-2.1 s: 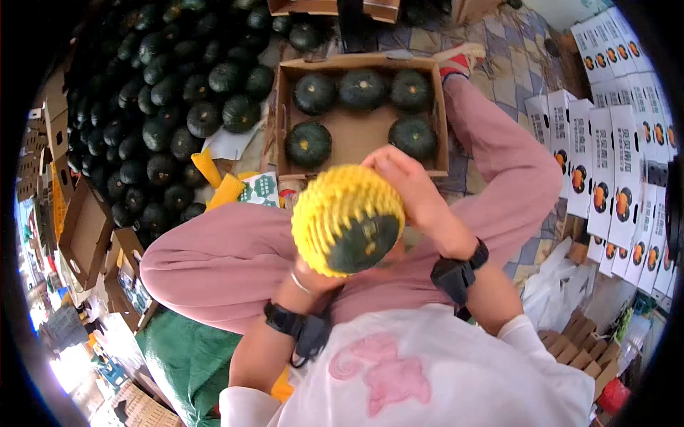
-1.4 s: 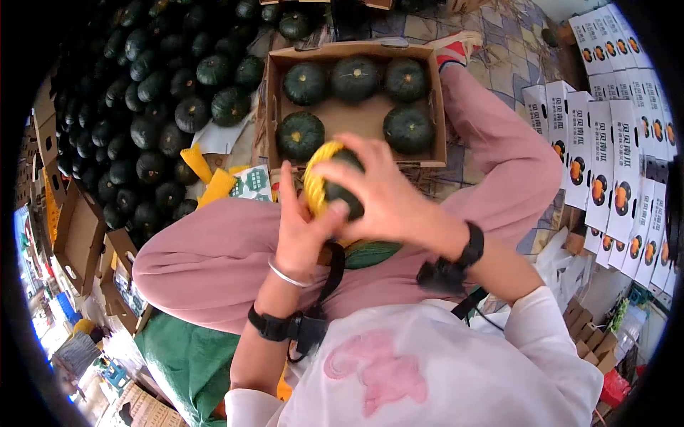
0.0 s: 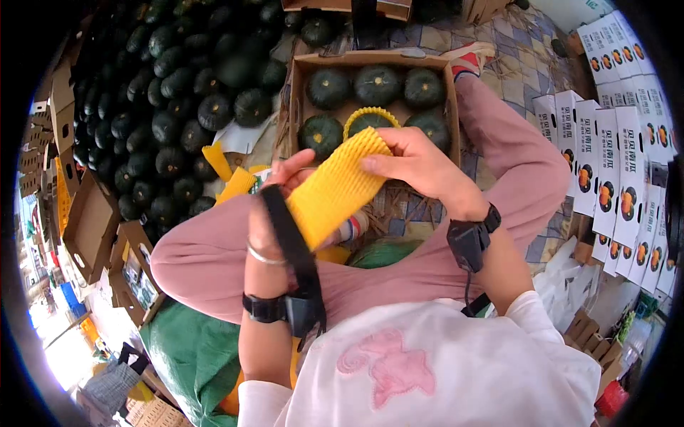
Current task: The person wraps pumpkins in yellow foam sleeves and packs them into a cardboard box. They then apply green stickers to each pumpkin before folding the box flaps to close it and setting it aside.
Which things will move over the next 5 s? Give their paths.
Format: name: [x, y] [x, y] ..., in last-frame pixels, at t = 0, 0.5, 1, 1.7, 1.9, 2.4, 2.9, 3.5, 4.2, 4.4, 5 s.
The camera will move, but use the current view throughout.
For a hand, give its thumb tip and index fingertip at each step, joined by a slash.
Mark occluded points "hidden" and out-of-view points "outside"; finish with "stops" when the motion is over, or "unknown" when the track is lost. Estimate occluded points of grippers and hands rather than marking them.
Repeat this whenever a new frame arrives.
dark green pumpkin: [322, 136] [322, 136] [322, 136] [332, 218] [331, 209] [293, 148] [331, 132] stops
dark green pumpkin: [429, 130] [429, 130] [429, 130] [429, 130] [429, 130] [429, 130] [429, 130] [429, 130] [429, 130] [424, 143] [397, 203]
yellow foam sleeve: [335, 190] [323, 220] [327, 144] [338, 216] [327, 206] [281, 147] [332, 131] stops
yellow foam sleeve: [236, 186] [236, 186] [236, 186] [236, 186] [236, 186] [235, 182] [233, 179] [386, 209] [424, 223] [437, 145] [402, 192]
left hand: [284, 166]/[310, 152] [305, 205]/[309, 156] [305, 143]/[309, 143] [299, 216]/[323, 184] [310, 223]/[291, 170] [241, 159]/[219, 139] [225, 154]/[223, 153] [383, 213]/[381, 205] [414, 179]/[409, 157] [433, 137]/[434, 140] [351, 157]/[386, 151]
right hand: [363, 176]/[352, 151] [355, 219]/[350, 197] [320, 116]/[332, 109] [359, 172]/[354, 134] [352, 224]/[337, 150] [293, 175]/[271, 131] [360, 175]/[360, 144] [412, 182]/[416, 167] [455, 212]/[451, 206] [437, 113]/[441, 114] [433, 139]/[428, 156]

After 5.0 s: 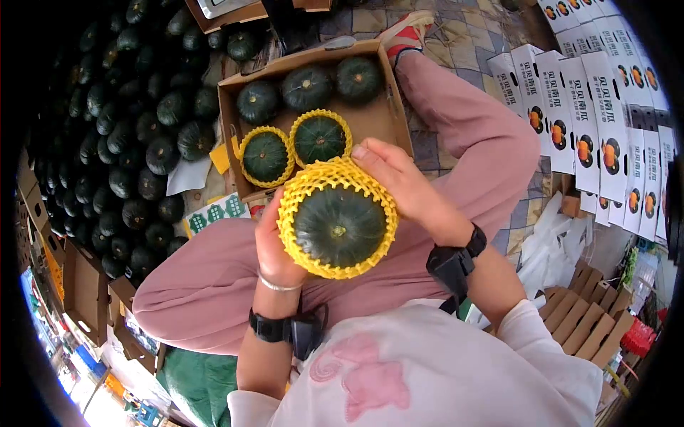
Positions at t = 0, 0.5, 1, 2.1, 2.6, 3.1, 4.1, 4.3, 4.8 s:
dark green pumpkin: [338, 223] [328, 243] [345, 186] [371, 127] stops
dark green pumpkin: [258, 101] [258, 101] [258, 101] [258, 101] [258, 101] [258, 101] [263, 180] [268, 226] [251, 209]
yellow foam sleeve: [337, 213] [328, 244] [332, 183] [371, 127] stops
yellow foam sleeve: [220, 158] [220, 158] [220, 158] [206, 123] hidden hidden [255, 165] [255, 223] [235, 209]
left hand: [274, 191]/[308, 176] [310, 269]/[293, 213] [327, 196]/[299, 163] [239, 105]/[234, 87] unknown
right hand: [354, 151]/[355, 170] [349, 282]/[333, 190] [341, 222]/[322, 167] [328, 167]/[328, 137] unknown

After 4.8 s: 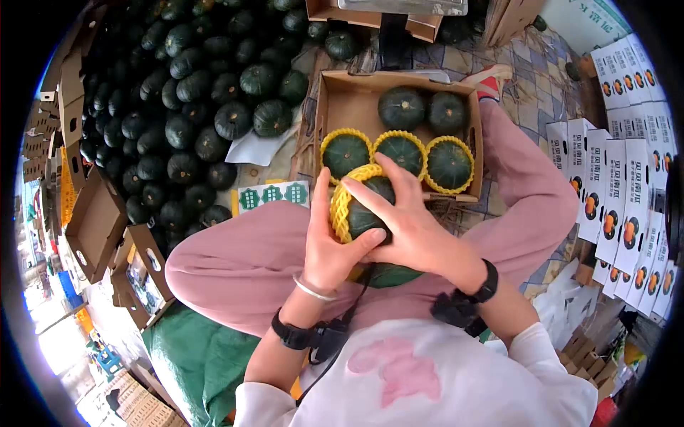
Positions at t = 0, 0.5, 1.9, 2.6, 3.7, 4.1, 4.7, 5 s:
dark green pumpkin: [366, 207] [341, 113] [350, 112] stops
dark green pumpkin: [402, 109] [402, 109] [402, 109] [402, 109] [397, 200] [400, 189] [392, 112] [404, 113]
yellow foam sleeve: [353, 203] [335, 114] [350, 112] stops
yellow foam sleeve: hidden hidden [404, 225] [409, 231] [405, 202] [394, 184] [388, 112] [405, 113]
left hand: [378, 232]/[325, 173] [223, 158]/[224, 158] [384, 206]/[389, 204] [384, 159]/[407, 147] [369, 199]/[392, 182] [404, 217]/[358, 161] [290, 182]/[290, 163] [320, 206]/[321, 187]
right hand: [368, 251]/[352, 183] [344, 131]/[326, 99] [425, 222]/[424, 204] [438, 213]/[428, 200] [425, 185]/[424, 150] [404, 230]/[413, 153] [390, 133]/[376, 98] [380, 150]/[380, 127]

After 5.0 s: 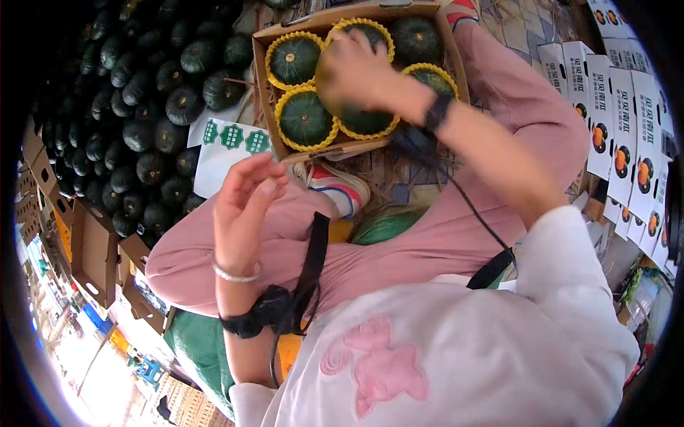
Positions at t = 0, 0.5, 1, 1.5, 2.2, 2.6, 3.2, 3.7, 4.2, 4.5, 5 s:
dark green pumpkin: [417, 42] [417, 42] [417, 42] [417, 42] [417, 42] [417, 42] [410, 81] [400, 130] [382, 142] [379, 124] [419, 32]
yellow foam sleeve: hidden hidden [374, 194] [374, 170] [368, 181] [356, 143] [429, 48] [400, 119] [384, 144] [365, 124] [419, 32]
left hand: [263, 181]/[263, 157] [306, 196]/[306, 167] [380, 202]/[372, 173] [376, 182]/[380, 165] [358, 157]/[358, 117] [361, 125]/[349, 80] [414, 45]/[414, 52] [343, 75]/[375, 71] [369, 150]/[347, 102] [398, 144]/[333, 79] [384, 60]/[381, 25]
right hand: [337, 93]/[332, 68] [330, 247]/[322, 248] [390, 183]/[379, 144] [404, 138]/[402, 120] [425, 172]/[400, 144] [430, 149]/[428, 130] [431, 14]/[436, 13] [435, 63]/[436, 70] [417, 161]/[405, 87] [383, 164]/[364, 80] [409, 59]/[394, 19]

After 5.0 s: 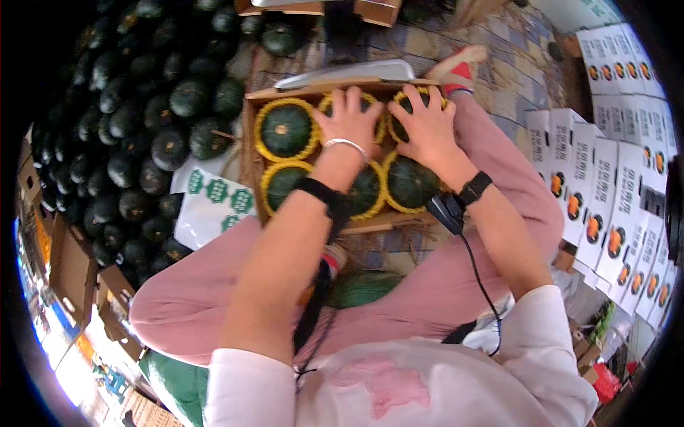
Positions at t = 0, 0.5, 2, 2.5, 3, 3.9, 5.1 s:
dark green pumpkin: [351, 117] [351, 178] stops
dark green pumpkin: [415, 115] [301, 183] stops
yellow foam sleeve: [351, 117] [351, 178] stops
yellow foam sleeve: [415, 115] [303, 182] stops
white sheet of green stickers: [214, 207] [218, 211] [223, 305] [227, 289] [231, 293] [220, 250] [275, 218]
green sticker: hidden hidden hidden [207, 287] [225, 292] [259, 163] hidden
green sticker: hidden hidden hidden [206, 266] [212, 244] [225, 204] [284, 249]
green sticker: hidden hidden hidden [232, 273] [238, 261] [250, 239] [314, 306]
left hand: [375, 141]/[377, 102] [203, 231]/[198, 232] [252, 351]/[250, 337] [224, 337]/[223, 328] [234, 348]/[230, 333] [222, 336]/[215, 317] [256, 284]/[220, 217]
right hand: [400, 145]/[392, 101] [427, 136]/[436, 108] [279, 329]/[273, 316] [290, 231]/[281, 217] [241, 306]/[236, 289] [259, 157]/[266, 158] [330, 309]/[304, 277]

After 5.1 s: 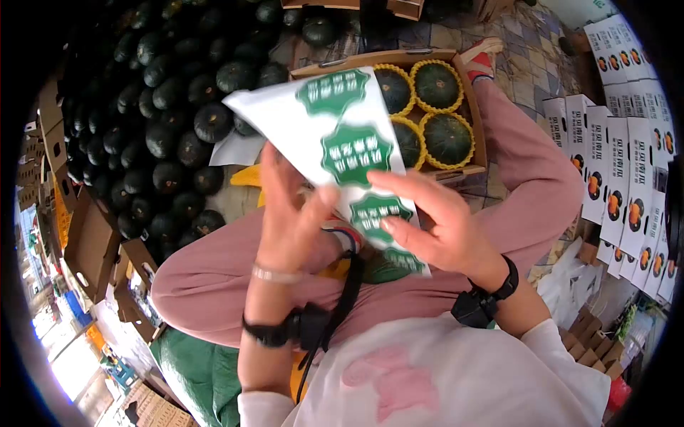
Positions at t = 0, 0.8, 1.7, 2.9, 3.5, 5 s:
white sheet of green stickers: [337, 149] [359, 213] [328, 185] [349, 196] [322, 166] [371, 148]
green sticker: [333, 91] [358, 148] [382, 83] stops
green sticker: [356, 155] [378, 211] [343, 184] [395, 163] [392, 138] [426, 142]
green sticker: [379, 217] [377, 260] [357, 225] [364, 227] [351, 185] [477, 136]
left hand: [324, 188]/[286, 141] [349, 189]/[358, 175] [310, 167]/[317, 157] [344, 212]/[354, 193] [321, 176]/[309, 147] [368, 176]/[360, 154]
right hand: [395, 220]/[377, 174] [379, 159]/[375, 155] [381, 102]/[382, 95] [408, 162]/[406, 163] [375, 168]/[379, 129] [419, 191]/[407, 149]

